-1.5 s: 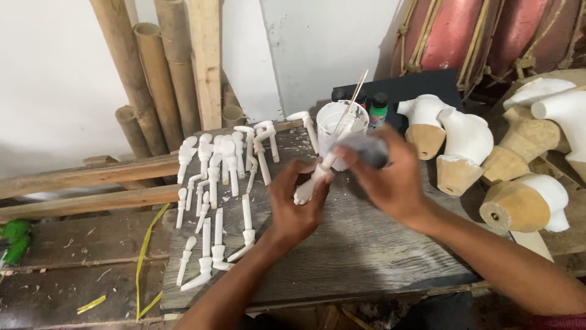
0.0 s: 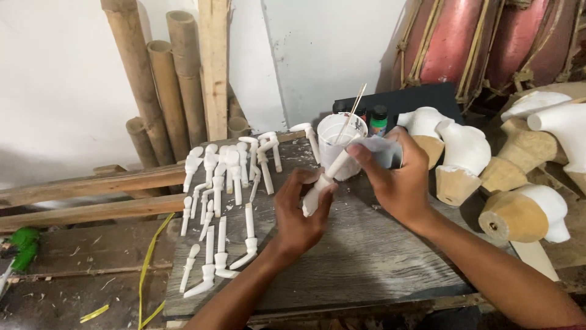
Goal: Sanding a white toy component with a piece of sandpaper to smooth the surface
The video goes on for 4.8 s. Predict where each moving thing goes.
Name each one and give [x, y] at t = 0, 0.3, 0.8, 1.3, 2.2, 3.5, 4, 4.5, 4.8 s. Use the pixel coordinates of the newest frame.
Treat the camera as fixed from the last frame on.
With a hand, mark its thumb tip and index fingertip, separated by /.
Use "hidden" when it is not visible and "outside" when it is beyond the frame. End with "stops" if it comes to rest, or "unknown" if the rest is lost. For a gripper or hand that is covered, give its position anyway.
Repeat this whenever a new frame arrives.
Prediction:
white carved puppet arm: [328, 177] [331, 179] [331, 174] [329, 176] [332, 178] [326, 180] [326, 173] [338, 169] [336, 174]
gray piece of sandpaper: [380, 151] [378, 155] [366, 164] [356, 173] [376, 158] [362, 168] [356, 172] [370, 159] [363, 164]
left hand: [334, 185]/[321, 180] [339, 188]/[324, 181] [332, 186]/[320, 181] [331, 185]/[319, 179] [337, 189]/[324, 181] [332, 187]/[317, 180] [328, 185]/[315, 179] [296, 180]/[335, 167] [327, 175]/[343, 180]
right hand: [354, 142]/[378, 157] [349, 150]/[374, 159] [330, 159]/[350, 165] [322, 177]/[336, 169] [346, 153]/[365, 165] [328, 162]/[347, 169] [348, 150]/[362, 159] [344, 157]/[360, 168] [337, 168]/[347, 157]

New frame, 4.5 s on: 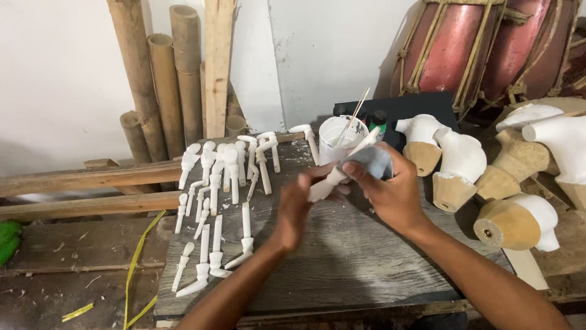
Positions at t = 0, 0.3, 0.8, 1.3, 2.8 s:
gray piece of sandpaper: [372, 162] [364, 167] [369, 169] [384, 155] [365, 162]
left hand: [298, 180]/[335, 169] [327, 177]/[343, 182] [331, 180]/[333, 175] [330, 181]/[334, 176] [334, 179]/[330, 172]
right hand: [346, 159]/[361, 170] [338, 169]/[348, 160] [333, 166]/[354, 168] [355, 152]/[368, 161] [332, 159]/[348, 162]

